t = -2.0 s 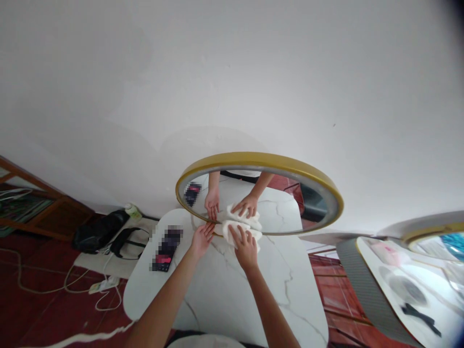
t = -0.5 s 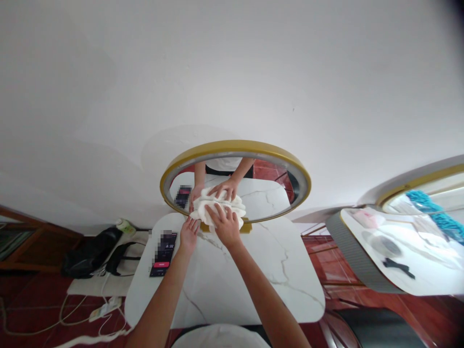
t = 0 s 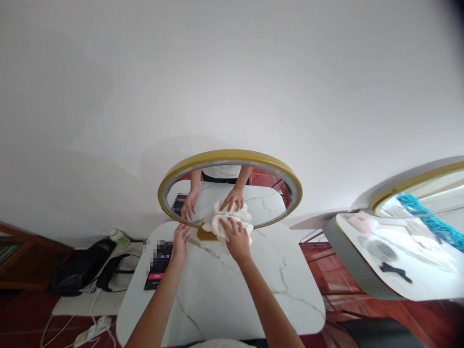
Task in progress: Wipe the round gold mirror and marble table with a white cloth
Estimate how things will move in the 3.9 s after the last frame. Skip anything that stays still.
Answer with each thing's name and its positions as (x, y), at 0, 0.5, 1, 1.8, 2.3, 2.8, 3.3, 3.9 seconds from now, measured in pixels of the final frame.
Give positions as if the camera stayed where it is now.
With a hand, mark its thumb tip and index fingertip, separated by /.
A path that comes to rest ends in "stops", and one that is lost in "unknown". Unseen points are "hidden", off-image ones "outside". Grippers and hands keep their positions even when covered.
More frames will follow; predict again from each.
white cloth: (232, 228) (244, 209) (250, 207) (247, 205) (234, 224) (236, 211) (239, 209) (233, 226)
left hand: (186, 229)/(185, 223) (182, 213)/(160, 200) (183, 211)/(159, 198) (181, 212)/(159, 198) (182, 213)/(159, 198) (182, 212)/(158, 198) (183, 212)/(158, 199) (193, 220)/(184, 205)
right hand: (231, 237)/(221, 220) (241, 217)/(241, 198) (248, 216)/(250, 197) (245, 210)/(246, 191) (232, 229)/(221, 213) (233, 219)/(227, 199) (237, 216)/(232, 197) (230, 232)/(225, 214)

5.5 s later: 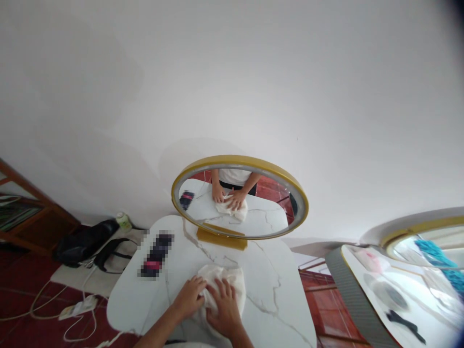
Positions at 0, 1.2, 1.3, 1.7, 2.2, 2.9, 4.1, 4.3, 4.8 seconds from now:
white cloth: (222, 292) (219, 270) (219, 270) (208, 311) (202, 306) (203, 263) (233, 320) (237, 315) (238, 275)
right hand: (211, 311)/(209, 285) (214, 280)/(214, 259) (213, 281)/(214, 260) (202, 342)/(204, 304) (198, 329)/(200, 295) (194, 273)/(198, 252) outside/(230, 315) (235, 346)/(237, 310) (238, 289)/(237, 267)

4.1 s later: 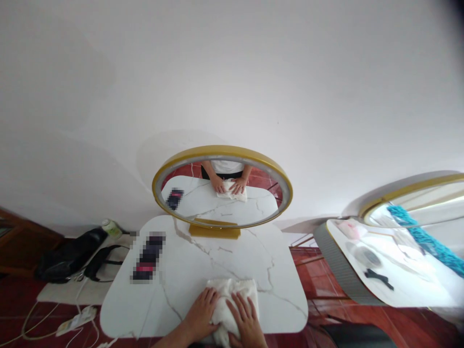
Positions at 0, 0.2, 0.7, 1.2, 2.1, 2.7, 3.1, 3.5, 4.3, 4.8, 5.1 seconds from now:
white cloth: (231, 305) (235, 300) (233, 264) (236, 261) (265, 288) (262, 246) (268, 236) (273, 239) (285, 282) (284, 300) (281, 283)
left hand: (217, 332)/(221, 296) (224, 320)/(225, 289) (220, 272)/(224, 254) (222, 273)/(224, 250) (252, 303)/(252, 276) (249, 251)/(251, 235) (254, 241)/(255, 226) (263, 246)/(263, 231) (279, 296)/(274, 271) (272, 308)/(272, 295) (272, 292)/(272, 275)
right hand: (231, 337)/(228, 302) (235, 328)/(234, 296) (234, 277)/(232, 256) (234, 274)/(233, 253) (269, 310)/(264, 280) (262, 254)/(260, 237) (266, 244)/(264, 228) (275, 248)/(273, 230) (290, 300)/(286, 273) (291, 311)/(285, 296) (287, 303)/(282, 274)

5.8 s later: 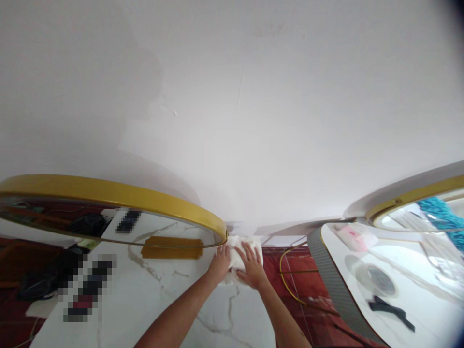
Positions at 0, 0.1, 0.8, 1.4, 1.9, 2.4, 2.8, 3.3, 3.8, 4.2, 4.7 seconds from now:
white cloth: (240, 258) (239, 255) (234, 270) (229, 328) (206, 343) (165, 341) (161, 310) (162, 290) (128, 341) (125, 327) (134, 286)
left hand: (227, 265)/(229, 247) (226, 262)/(228, 244) (223, 282)/(226, 259) (215, 342)/(219, 314) outside/(193, 333) outside/(151, 330) (143, 324)/(155, 296) (145, 303)/(157, 278) outside/(113, 333) (107, 345)/(118, 310) (117, 299)/(129, 273)
right hand: (239, 271)/(237, 248) (239, 267)/(237, 245) (235, 287)/(233, 260) outside/(226, 322) outside/(203, 333) outside/(162, 332) (152, 335)/(157, 301) (154, 309)/(158, 281) outside/(127, 333) outside/(120, 315) (115, 312)/(131, 275)

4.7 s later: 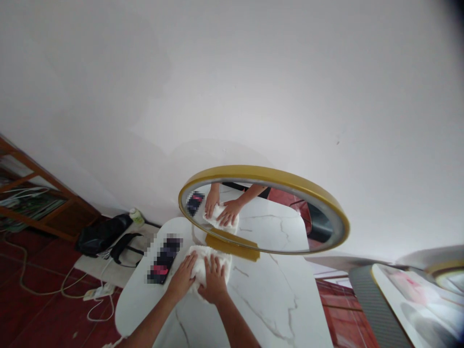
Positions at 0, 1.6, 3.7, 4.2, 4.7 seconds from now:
white cloth: (207, 269) (260, 336) (243, 295) (237, 324) (229, 289)
left hand: (190, 276)/(198, 255) outside/(252, 320) unknown
right hand: (198, 287)/(207, 258) outside/(258, 330) (246, 315)/(244, 288) outside/(239, 323) (233, 308)/(232, 282)

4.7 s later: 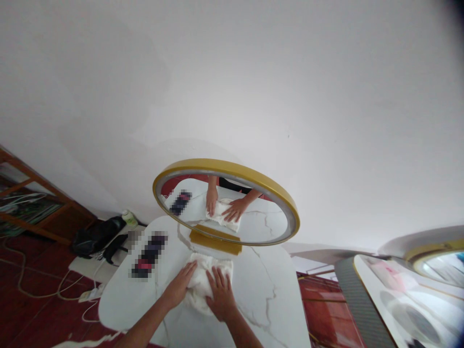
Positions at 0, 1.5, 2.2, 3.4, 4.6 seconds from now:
white cloth: (207, 279) (197, 280) (203, 313) (229, 285) (247, 277)
left hand: (184, 289)/(198, 263) (177, 289)/(188, 268) (185, 325)/(194, 295) (203, 271)/(209, 256) unknown
right hand: (209, 297)/(209, 273) (197, 300)/(198, 274) (202, 347)/(204, 307) (213, 291)/(218, 265) (236, 265)/(239, 251)

